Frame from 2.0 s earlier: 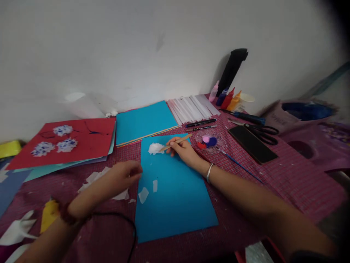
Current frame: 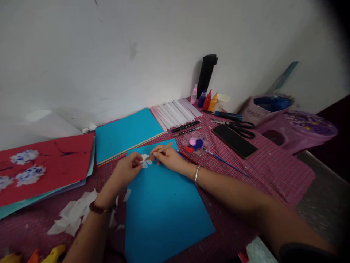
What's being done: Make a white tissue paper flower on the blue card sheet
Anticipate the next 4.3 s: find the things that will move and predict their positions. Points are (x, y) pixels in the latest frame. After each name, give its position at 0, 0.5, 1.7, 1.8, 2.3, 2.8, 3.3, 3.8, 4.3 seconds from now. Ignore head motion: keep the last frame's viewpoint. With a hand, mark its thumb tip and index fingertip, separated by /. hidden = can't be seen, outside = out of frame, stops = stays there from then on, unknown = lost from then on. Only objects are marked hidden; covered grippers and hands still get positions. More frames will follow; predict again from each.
wooden craft stick: (159, 152) (159, 151) (159, 152) (159, 151) (158, 152) (159, 153) (159, 154) (158, 158) (166, 149)
white tissue paper piece: (145, 164) (145, 188) (136, 179) (135, 179) (140, 176) (145, 163) (145, 160) (144, 162) hidden
left hand: (142, 165)/(142, 161) (144, 186)/(148, 176) (135, 176)/(142, 170) (134, 176)/(140, 173) (140, 171)/(138, 174) (144, 161)/(142, 163) (145, 160)/(142, 162) (143, 156)/(142, 161) (126, 165)/(123, 170)
right hand: (153, 153)/(151, 157) (153, 153)/(151, 157) (154, 154)/(151, 156) (154, 154)/(151, 157) (153, 154)/(151, 157) (155, 153)/(153, 155) (153, 158)/(151, 161) (153, 161)/(149, 163) (159, 152)/(158, 154)

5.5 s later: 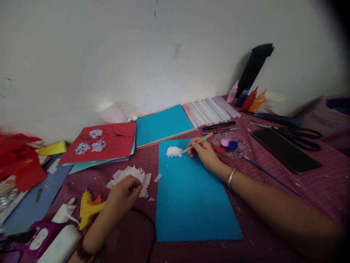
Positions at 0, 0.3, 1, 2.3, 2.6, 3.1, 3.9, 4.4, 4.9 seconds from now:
wooden craft stick: (197, 142) (193, 146) (183, 157) (190, 148) (189, 147) (189, 146) (187, 152) (184, 155) (193, 146)
white tissue paper piece: hidden hidden (171, 167) hidden (161, 147) (175, 160) (173, 152) hidden hidden
left hand: (141, 184)/(140, 191) (144, 182)/(145, 185) (169, 164)/(167, 171) unknown
right hand: (191, 142)/(190, 145) (187, 146)/(187, 149) (178, 165)/(175, 160) (182, 151)/(181, 155) (182, 149)/(179, 151) (183, 148)/(179, 149) (181, 154)/(177, 156) (179, 161)/(177, 162) (186, 147)/(186, 150)

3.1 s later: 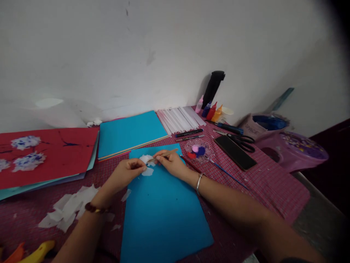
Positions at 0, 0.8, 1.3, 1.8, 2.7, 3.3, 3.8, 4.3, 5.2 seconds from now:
wooden craft stick: (164, 155) (161, 162) (158, 164) (167, 155) (165, 156) (165, 156) (164, 155) (162, 153) (165, 153)
white tissue paper piece: (148, 172) (146, 162) hidden hidden hidden hidden hidden hidden hidden
white tissue paper piece: hidden hidden hidden hidden hidden (86, 230) (92, 218) (98, 207) (97, 215)
left hand: (146, 169)/(145, 171) (144, 164)/(143, 165) (140, 160)/(139, 163) (113, 160)/(111, 163) (98, 222)/(92, 233) (83, 224)/(74, 228) unknown
right hand: (156, 157)/(153, 158) (154, 164)/(150, 166) (153, 172)/(151, 173) (160, 156)/(160, 160) (158, 158)/(155, 161) (158, 158)/(155, 162) (159, 156)/(156, 159) stops

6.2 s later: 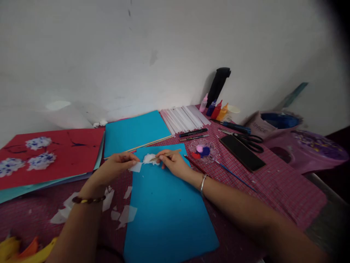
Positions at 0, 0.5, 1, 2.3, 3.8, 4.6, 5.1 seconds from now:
wooden craft stick: (166, 154) (166, 153) (163, 162) (169, 158) (166, 155) (166, 159) (160, 166)
white tissue paper piece: (136, 167) (149, 165) (152, 160) hidden hidden hidden hidden
white tissue paper piece: (128, 214) (128, 214) (128, 214) (130, 210) (147, 172) (153, 162) hidden
left hand: (138, 162)/(138, 163) (151, 161)/(150, 159) (151, 159)/(150, 158) (124, 225)/(132, 217) (146, 171)/(145, 172) (149, 162)/(148, 163) (144, 159)/(148, 158)
right hand: (159, 156)/(155, 158) (162, 154)/(158, 155) (158, 163)/(153, 165) (162, 160)/(160, 162) (161, 157)/(157, 162) (162, 160)/(158, 164) (157, 174)/(154, 175)

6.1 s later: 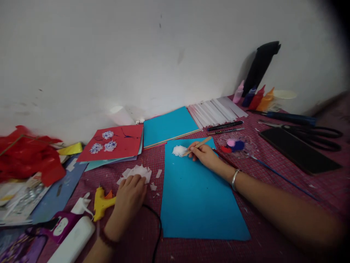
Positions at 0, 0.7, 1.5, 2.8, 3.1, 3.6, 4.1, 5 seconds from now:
wooden craft stick: (197, 146) (197, 147) (194, 145) (194, 154) (200, 151) (196, 148) stops
white tissue paper piece: hidden (162, 154) (169, 153) (178, 150) hidden hidden hidden hidden
white tissue paper piece: hidden hidden hidden hidden hidden hidden (152, 167) (173, 163)
left hand: (144, 185)/(146, 183) (163, 157)/(157, 151) (171, 150)/(169, 153) (173, 149)/(175, 146) (170, 146)/(169, 142) (126, 182)/(128, 177) (152, 165)/(150, 166) (174, 160)/(174, 161)
right hand: (190, 148)/(189, 151) (189, 147)/(189, 151) (189, 146)/(186, 146) (188, 154)/(183, 155) (190, 151)/(187, 153) (190, 149)/(189, 151) (191, 146)/(189, 149) (192, 147)/(189, 148)

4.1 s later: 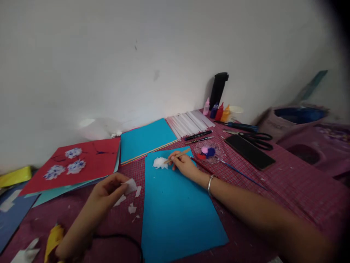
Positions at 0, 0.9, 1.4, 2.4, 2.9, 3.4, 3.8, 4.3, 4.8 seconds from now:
wooden craft stick: (176, 156) (176, 158) (179, 156) (170, 166) (177, 160) (172, 161) (176, 161) stops
white tissue paper piece: (130, 186) (154, 177) (163, 164) hidden hidden hidden hidden hidden hidden
white tissue paper piece: hidden hidden hidden hidden hidden hidden hidden (97, 206) (103, 193)
left hand: (130, 184)/(128, 186) (155, 174)/(155, 175) (160, 165)/(163, 161) (153, 158)/(155, 158) (137, 154)/(139, 155) (102, 201)/(102, 201) (104, 202)/(104, 205) (106, 202)/(104, 202) (105, 191)/(102, 195)
right hand: (171, 157)/(169, 160) (171, 158)/(169, 160) (173, 157)/(171, 158) (167, 172)/(163, 174) (171, 162)/(168, 166) (170, 163)/(165, 165) stops

